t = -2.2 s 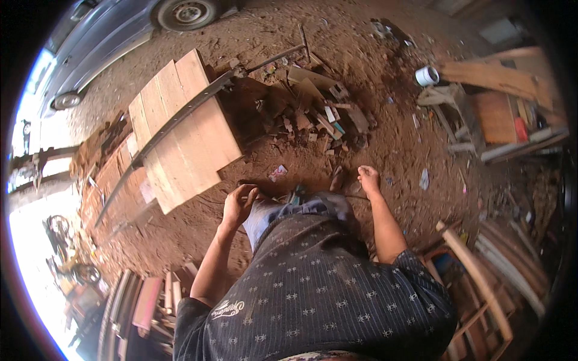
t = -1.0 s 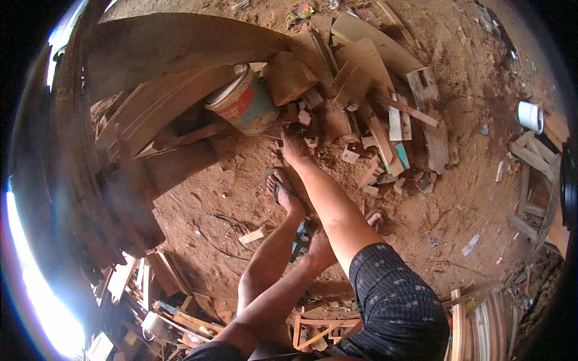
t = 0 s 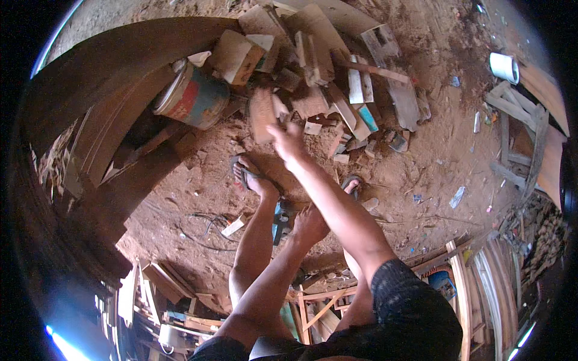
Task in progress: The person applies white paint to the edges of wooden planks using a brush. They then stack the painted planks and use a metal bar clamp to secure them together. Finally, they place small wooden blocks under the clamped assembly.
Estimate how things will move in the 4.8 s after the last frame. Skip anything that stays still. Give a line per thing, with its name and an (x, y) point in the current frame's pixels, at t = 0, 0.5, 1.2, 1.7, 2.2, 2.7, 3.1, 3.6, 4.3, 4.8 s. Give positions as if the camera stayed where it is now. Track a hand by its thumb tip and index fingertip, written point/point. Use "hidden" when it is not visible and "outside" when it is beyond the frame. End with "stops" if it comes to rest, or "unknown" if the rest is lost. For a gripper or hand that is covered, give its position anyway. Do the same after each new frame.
long wooden plank: (263, 113) (298, 171) (346, 139) (371, 97) stops
small dark wood block: hidden hidden hidden hidden hidden hidden (288, 127) (288, 178) (303, 188) (310, 189)
small tan wood offcut: hidden hidden hidden hidden hidden hidden hidden hidden (339, 157) (330, 175)
left hand: (335, 215)/(328, 203) (309, 182)/(315, 181) (327, 184)/(331, 178) (304, 186)/(306, 184) (301, 185)/(302, 181) (293, 183)/(297, 180) (283, 178)/(292, 173) (282, 162)/(290, 160) (305, 177)/(303, 178) (309, 175)/(313, 173)
right hand: (268, 127)/(273, 127) (353, 227)/(341, 221) (347, 191)/(362, 172) (255, 129)/(251, 112) (266, 128)/(257, 108) (283, 130)/(285, 124) (267, 112)/(294, 114) (307, 188)/(306, 181) (347, 160)/(348, 160) (335, 184)/(339, 178)

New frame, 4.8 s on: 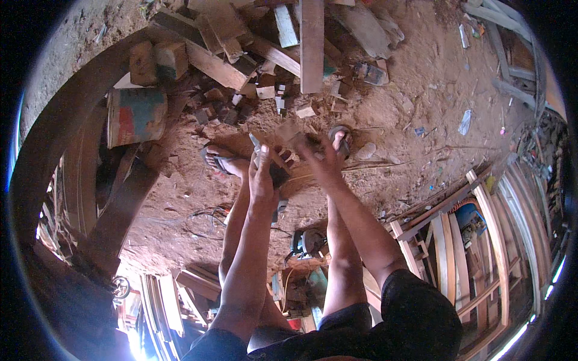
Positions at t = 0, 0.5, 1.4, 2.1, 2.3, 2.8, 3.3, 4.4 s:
small dark wood block: (271, 161) (244, 168) (236, 168) (249, 163) (251, 162) (253, 159) (255, 158) hidden
small tan wood offcut: (294, 137) (252, 153) (246, 153) (259, 147) (260, 147) (262, 145) (266, 145) hidden
short grooved wood piece: (224, 32) (224, 32) (224, 32) (229, 30) (288, 32) (358, 86) stops
flat wooden slat: (275, 56) (275, 56) (275, 56) (275, 56) (275, 56) (275, 56) (306, 56) hidden
thin wooden stick: (308, 2) (308, 2) (308, 2) (308, 2) (308, 2) (308, 2) hidden (347, 52)
left hand: (262, 147)/(272, 141) (255, 158)/(251, 149) (246, 158)/(242, 152) (256, 153)/(251, 144) (259, 152)/(254, 146) (263, 150)/(257, 146) (265, 149)/(259, 145) (288, 137)/(246, 119)
right hand: (301, 146)/(307, 136) (263, 100)/(265, 83) (244, 98)/(255, 79) (239, 47)/(266, 22) (318, 48)/(340, 33) (271, 59)/(271, 41) (310, 60)/(309, 56) (377, 28)/(375, 16)

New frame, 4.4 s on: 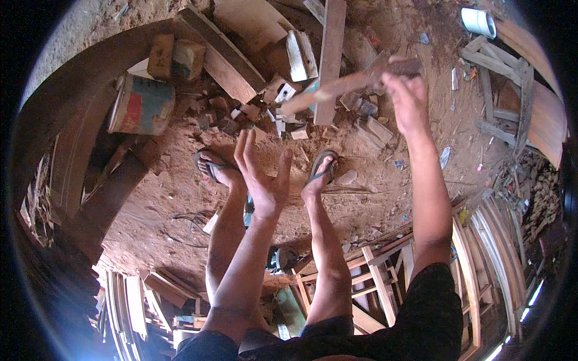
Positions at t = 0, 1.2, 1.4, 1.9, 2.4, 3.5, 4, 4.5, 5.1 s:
thin wooden stick: (348, 86) (399, 76) (399, 76) (399, 76) (399, 76) hidden hidden hidden hidden
wide tan board: (253, 25) (253, 25) (253, 25) (253, 25) (285, 9) (389, 151) (321, 225) (305, 155) (268, 38)
pale-ended wooden block: hidden (317, 278) (284, 255) (221, 244) (197, 241) (236, 247) (211, 317) (215, 291) (152, 286)
left hand: (291, 154)/(257, 132) (317, 314)/(286, 278) (287, 292)/(263, 272) (236, 269)/(221, 255) (216, 264)/(208, 257) (252, 263)/(255, 262) (241, 357)/(275, 315) (269, 324)/(257, 292) (162, 303)/(188, 298)
right hand: (383, 74)/(383, 62) (411, 326)/(432, 277) (415, 260)/(424, 231) (292, 65)/(289, 42) (302, 30)/(298, 15) (454, 105)/(435, 52) (378, 310)/(450, 229) (348, 246)/(335, 239) (227, 160)/(240, 108)

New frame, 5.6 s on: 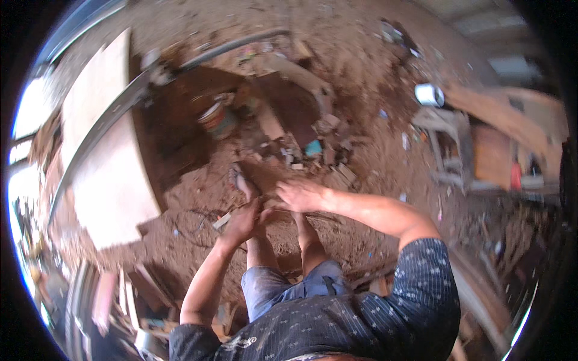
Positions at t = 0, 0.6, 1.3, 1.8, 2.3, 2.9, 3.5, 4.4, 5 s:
pale-ended wooden block: (256, 176) (268, 182) (176, 206) (87, 206) (97, 194) (90, 178) stops
brown wooden block: hidden (321, 159) (225, 162) (105, 168) (101, 175) stops
left hand: (269, 212)/(264, 202) (273, 187)/(266, 181) (177, 202)/(184, 180) (84, 209)/(88, 201) (90, 185)/(93, 180) (89, 176)/(93, 173) (86, 178)/(86, 188) (86, 178)/(84, 189) (88, 181)/(91, 179)
right hand: (277, 208)/(282, 194) (320, 161)/(320, 158) (221, 204)/(225, 174) (116, 173)/(109, 155) (90, 151)/(83, 136) (85, 154)/(86, 151) (85, 153)/(87, 150) (90, 147)/(91, 143) (90, 154)/(92, 147)

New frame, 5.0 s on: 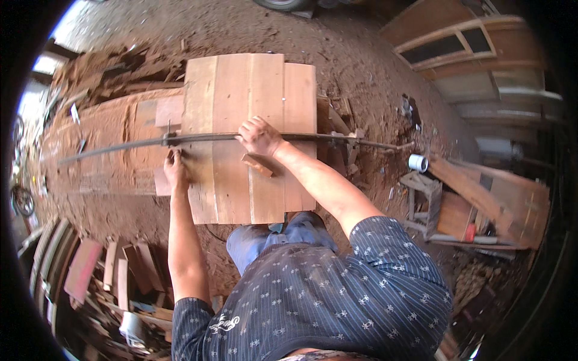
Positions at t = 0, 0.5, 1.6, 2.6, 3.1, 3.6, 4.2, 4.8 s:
pale-ended wooden block: (174, 153) (177, 153) (188, 225) (93, 254) (57, 216) (46, 189) (39, 183) (24, 168)
left hand: (177, 151)/(174, 150) (180, 149)/(180, 148) (195, 228)/(193, 224) (98, 270)/(97, 263) (120, 288)/(121, 288) (87, 254)/(89, 253) (39, 243)/(41, 244) unknown
right hand: (239, 140)/(244, 135) (241, 136)/(246, 133) (240, 128)/(241, 118) (93, 248)/(93, 240) (56, 220)/(57, 210) (47, 194)/(48, 184) (38, 186)/(41, 178) (23, 169)/(25, 165)

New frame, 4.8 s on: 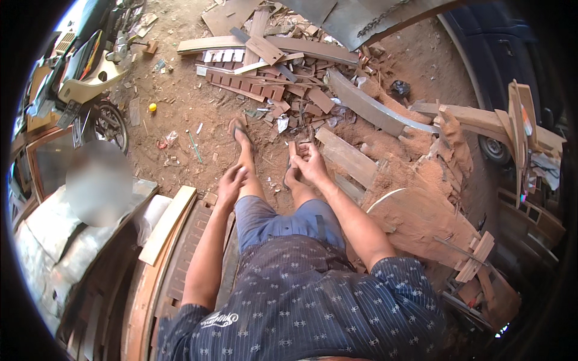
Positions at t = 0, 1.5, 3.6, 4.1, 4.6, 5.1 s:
pale-ended wooden block: (293, 153) (269, 116) (264, 113) (262, 113) stops
grey wood scrap: hidden hidden hidden (284, 94) (306, 83) (306, 83)
left hand: (243, 170)/(243, 165) (272, 115)/(269, 117) (268, 112)/(264, 117) (265, 111)/(261, 117) stops
right hand: (293, 157)/(299, 149) (280, 108)/(287, 106) (298, 90)/(301, 91) (287, 100)/(291, 100) (280, 95)/(285, 91) (276, 104)/(283, 101)

